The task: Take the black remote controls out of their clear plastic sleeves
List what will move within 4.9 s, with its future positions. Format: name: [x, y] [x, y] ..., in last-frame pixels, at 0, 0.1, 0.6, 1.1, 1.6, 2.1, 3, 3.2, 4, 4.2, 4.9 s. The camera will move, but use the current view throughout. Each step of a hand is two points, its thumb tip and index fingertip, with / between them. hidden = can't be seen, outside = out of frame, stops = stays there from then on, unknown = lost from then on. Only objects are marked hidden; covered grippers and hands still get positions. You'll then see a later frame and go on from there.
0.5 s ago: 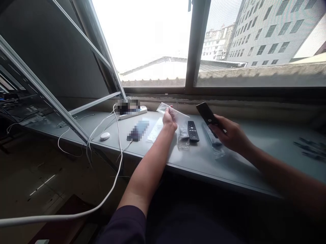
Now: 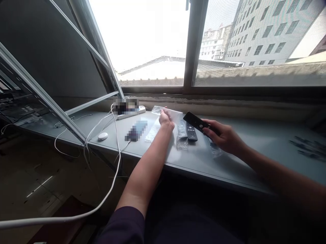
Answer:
black remote control: [200, 125] [200, 125] [197, 125] [203, 120] [202, 119] [198, 117] [198, 115] [198, 115] [194, 112] [189, 111] [185, 109]
clear plastic sleeve: [168, 113] [168, 113] [172, 110] [186, 108] [184, 104] [181, 105] [186, 105] [186, 105] [189, 108] [184, 107] [187, 109]
left hand: [161, 109]/[166, 106] [161, 109]/[167, 106] [173, 104]/[176, 105] [200, 110]/[197, 112] [204, 115]/[201, 117] [194, 107]/[192, 109] [187, 102]/[186, 104] [189, 104]/[187, 106] [197, 109]/[195, 111] [193, 107]/[189, 108] [201, 113]/[197, 112]
right hand: [204, 129]/[200, 121] [203, 130]/[199, 122] [202, 130]/[199, 124] [205, 124]/[205, 117] [207, 123]/[206, 114] [206, 123]/[205, 129] [206, 122]/[206, 126] [206, 122]/[206, 127] [205, 124]/[205, 117] [208, 122]/[208, 115] [204, 128]/[202, 111]

